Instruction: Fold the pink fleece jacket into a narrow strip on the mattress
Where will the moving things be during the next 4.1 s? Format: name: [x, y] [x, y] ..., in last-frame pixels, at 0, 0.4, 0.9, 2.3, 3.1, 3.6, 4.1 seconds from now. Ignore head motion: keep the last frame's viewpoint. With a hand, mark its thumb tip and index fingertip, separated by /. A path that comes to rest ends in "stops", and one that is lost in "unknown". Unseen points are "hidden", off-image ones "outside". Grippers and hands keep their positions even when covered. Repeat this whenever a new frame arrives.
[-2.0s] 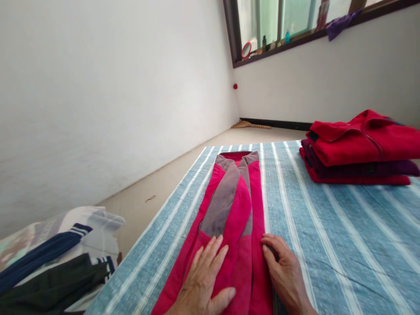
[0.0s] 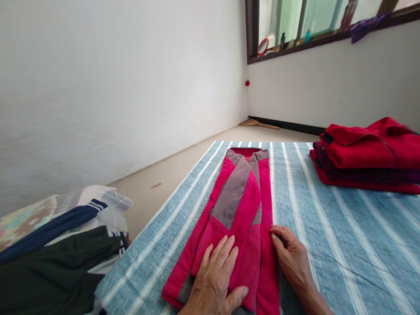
left hand: [241, 288]/[241, 251] [241, 289]/[240, 251] [239, 281]/[240, 249] [243, 280]/[242, 248] [243, 277]/[242, 247] [241, 273]/[243, 243] [236, 268]/[245, 242]
right hand: [273, 235]/[267, 233] [273, 235]/[268, 233] [273, 233]/[268, 232] [272, 234]/[269, 231] outside/[261, 278] outside/[239, 274] outside/[240, 277]

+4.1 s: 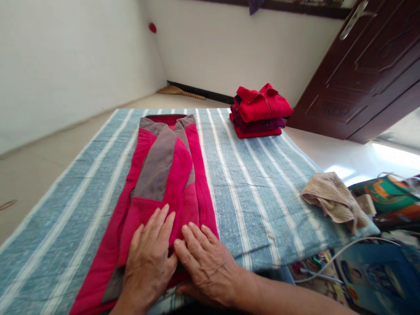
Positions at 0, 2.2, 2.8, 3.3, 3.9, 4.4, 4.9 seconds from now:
right hand: [177, 291]/[175, 244] [122, 255]/[129, 231] [131, 240]/[135, 235] [136, 240]/[131, 234] [139, 242]/[127, 238] [134, 242]/[133, 234] [129, 198]/[132, 199]

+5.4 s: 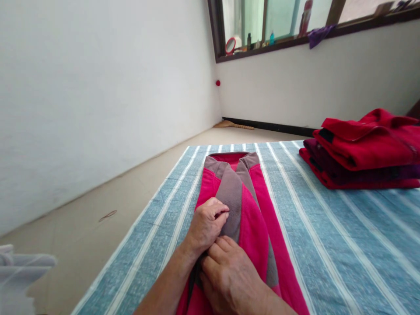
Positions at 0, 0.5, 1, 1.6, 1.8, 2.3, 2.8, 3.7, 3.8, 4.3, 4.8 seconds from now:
left hand: [226, 213]/[232, 215] [227, 211]/[231, 218] [223, 211]/[228, 217] [225, 211]/[227, 221] [223, 211]/[227, 220] [222, 210]/[226, 217] [162, 191]/[167, 194] unknown
right hand: [203, 274]/[198, 273] [202, 273]/[201, 277] [203, 272]/[203, 278] [203, 271]/[202, 277] [203, 272]/[203, 278] [205, 271]/[205, 277] [203, 272]/[202, 283] [204, 272]/[203, 285] [205, 272]/[203, 284] [205, 275]/[202, 286] [206, 276]/[201, 282]

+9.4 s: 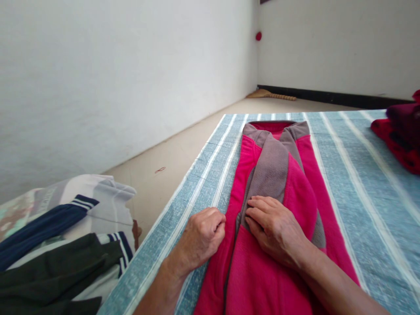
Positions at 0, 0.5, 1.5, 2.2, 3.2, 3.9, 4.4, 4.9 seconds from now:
left hand: [221, 221]/[224, 230] [217, 220]/[221, 229] [215, 219]/[220, 228] [228, 232]/[225, 230] [222, 224]/[228, 233] [222, 222]/[226, 235] [222, 223]/[226, 235] [225, 225]/[226, 233]

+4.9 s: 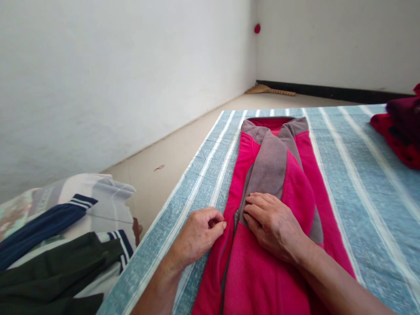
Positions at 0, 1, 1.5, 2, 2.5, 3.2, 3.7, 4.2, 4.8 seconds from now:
left hand: [224, 222]/[225, 230] [227, 227]/[225, 224] [230, 226]/[226, 220] [229, 223]/[223, 221] [226, 222]/[219, 221] [227, 199]/[221, 198] [308, 121]/[292, 129] [292, 132]/[290, 132] [296, 152]/[302, 143]
right hand: [247, 213]/[243, 218] [242, 223]/[236, 224] [236, 241]/[229, 230] [232, 238]/[230, 227] [228, 237]/[232, 228] [225, 237]/[231, 226] [278, 190]/[269, 199] [318, 153]/[308, 168] [308, 132]/[302, 134]

